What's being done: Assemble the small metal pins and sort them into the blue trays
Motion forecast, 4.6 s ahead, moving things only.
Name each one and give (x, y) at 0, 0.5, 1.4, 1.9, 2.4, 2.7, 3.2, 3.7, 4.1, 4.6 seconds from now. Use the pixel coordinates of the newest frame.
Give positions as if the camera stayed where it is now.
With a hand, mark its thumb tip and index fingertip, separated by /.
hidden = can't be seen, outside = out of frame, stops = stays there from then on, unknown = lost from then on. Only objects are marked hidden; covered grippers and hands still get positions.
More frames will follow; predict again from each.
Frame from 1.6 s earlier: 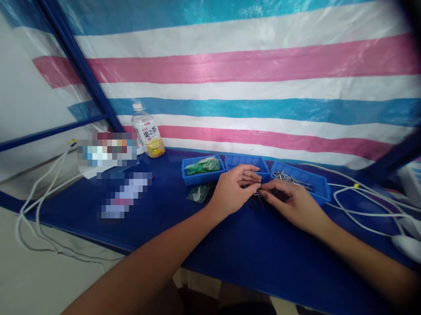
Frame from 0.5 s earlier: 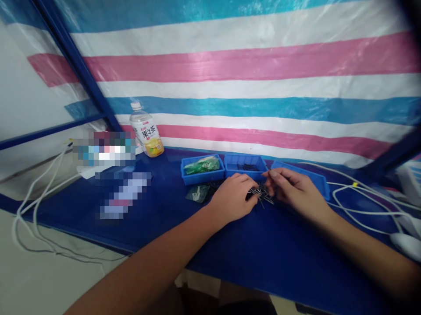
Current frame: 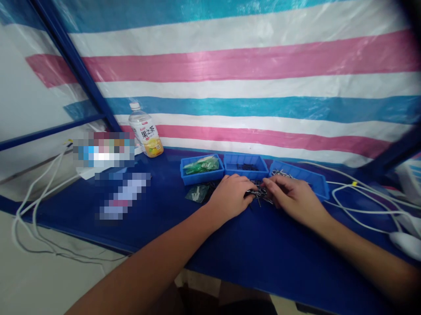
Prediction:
left hand: (254, 196)/(258, 193) (249, 185)/(254, 182) (263, 185)/(261, 179) (260, 187)/(267, 180) (259, 188)/(257, 183) (261, 191)/(259, 181) (263, 190)/(263, 181) (264, 187)/(268, 180) (258, 186)/(255, 159) (260, 189)/(261, 172)
right hand: (265, 182)/(271, 197) (267, 186)/(266, 191) (264, 194)/(264, 188) (269, 188)/(267, 185) (263, 193)/(262, 187) (268, 188)/(265, 177) (265, 191)/(267, 186) (266, 191)/(266, 188) (267, 189)/(263, 182) (268, 190)/(260, 187)

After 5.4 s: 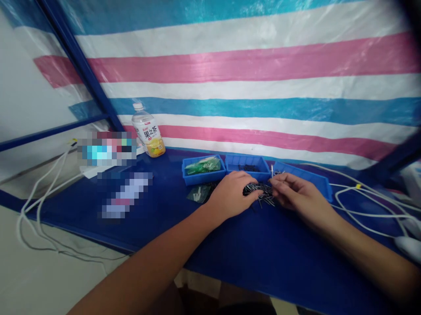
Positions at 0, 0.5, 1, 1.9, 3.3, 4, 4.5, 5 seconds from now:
small silver metal pin: (272, 171) (284, 167) (280, 174) hidden hidden hidden hidden hidden
left hand: (264, 192)/(261, 186) (252, 195)/(256, 190) (249, 188)/(256, 184) (257, 190)/(264, 170) (265, 185)/(264, 173) (260, 187)/(266, 185) (259, 190)/(262, 182) (261, 190)/(264, 175)
right hand: (271, 180)/(271, 185) (281, 173)/(280, 179) (277, 177)/(273, 185) (264, 190)/(264, 189) (271, 185)/(272, 184) (267, 189)/(265, 187) (265, 191)/(263, 189) (261, 195)/(258, 196)

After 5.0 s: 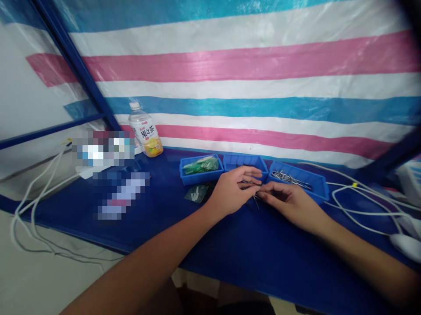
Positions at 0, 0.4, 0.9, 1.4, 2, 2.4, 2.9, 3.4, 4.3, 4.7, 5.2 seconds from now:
small dark metal pin: (259, 188) (254, 170) hidden hidden hidden hidden hidden hidden hidden hidden hidden
left hand: (258, 190)/(262, 175) (244, 170)/(246, 158) (242, 169)/(245, 159) (246, 170)/(248, 161) (257, 184)/(261, 180) (258, 187)/(263, 186) (260, 189)/(263, 173) (259, 187)/(268, 182) (255, 190)/(256, 181) (256, 186)/(254, 155) (252, 180)/(247, 155)
right hand: (258, 195)/(256, 196) (261, 171)/(261, 182) (247, 210)/(231, 203) (249, 204)/(239, 205) (265, 184)/(265, 179) (263, 188)/(264, 183) (265, 192)/(260, 179) (264, 189)/(262, 188) (261, 189)/(259, 187) (258, 192)/(255, 193) (260, 170)/(258, 182)

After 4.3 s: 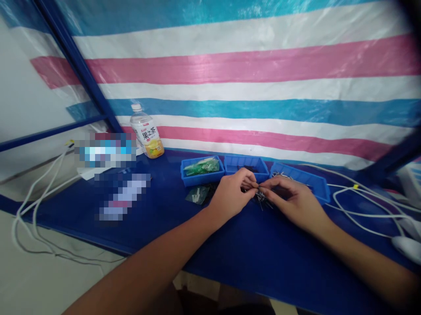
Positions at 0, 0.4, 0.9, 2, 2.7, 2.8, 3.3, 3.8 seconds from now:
left hand: (256, 191)/(257, 183) (257, 188)/(255, 156) (253, 182)/(248, 157) (251, 182)/(252, 161) (251, 183)/(256, 166) (251, 183)/(256, 167) (251, 184)/(258, 168) (260, 188)/(264, 186)
right hand: (262, 190)/(260, 188) (259, 194)/(256, 194) (261, 172)/(258, 183) (257, 195)/(252, 197) (260, 194)/(255, 197) (261, 195)/(257, 200) (265, 193)/(253, 191) (271, 187)/(268, 182)

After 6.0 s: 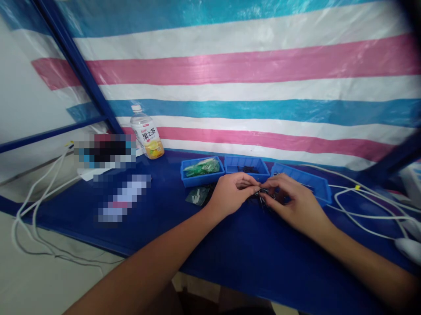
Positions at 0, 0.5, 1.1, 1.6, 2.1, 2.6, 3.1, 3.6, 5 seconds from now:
small silver metal pin: (259, 187) (255, 187) (270, 177) hidden hidden hidden hidden hidden hidden
left hand: (261, 190)/(259, 186) (259, 192)/(255, 186) (259, 186)/(256, 170) (253, 181)/(253, 170) (254, 181)/(255, 173) (256, 183)/(259, 178) (260, 190)/(264, 187) (259, 190)/(253, 185) (258, 190)/(266, 175)
right hand: (264, 194)/(261, 189) (265, 193)/(260, 191) (272, 185)/(267, 188) (276, 192)/(272, 186) (266, 196)/(260, 195) (268, 191)/(265, 190) (266, 194)/(262, 195) (271, 191)/(267, 188) (264, 197)/(261, 192)

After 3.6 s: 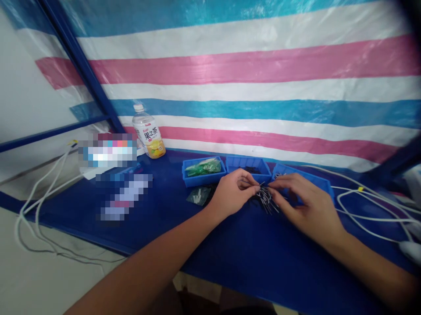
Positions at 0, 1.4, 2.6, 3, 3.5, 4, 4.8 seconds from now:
small silver metal pin: hidden hidden (262, 188) (262, 185) (264, 181) (272, 175) hidden
left hand: (261, 191)/(255, 185) (259, 190)/(268, 175) (260, 194)/(263, 174) (261, 191)/(259, 165) (268, 190)/(264, 175) (264, 185)/(265, 180) (255, 186)/(261, 181)
right hand: (274, 191)/(269, 188) (266, 197)/(262, 193) (271, 194)/(265, 191) (266, 196)/(264, 188) (266, 192)/(262, 193) (272, 186)/(269, 188) (261, 198)/(250, 194)

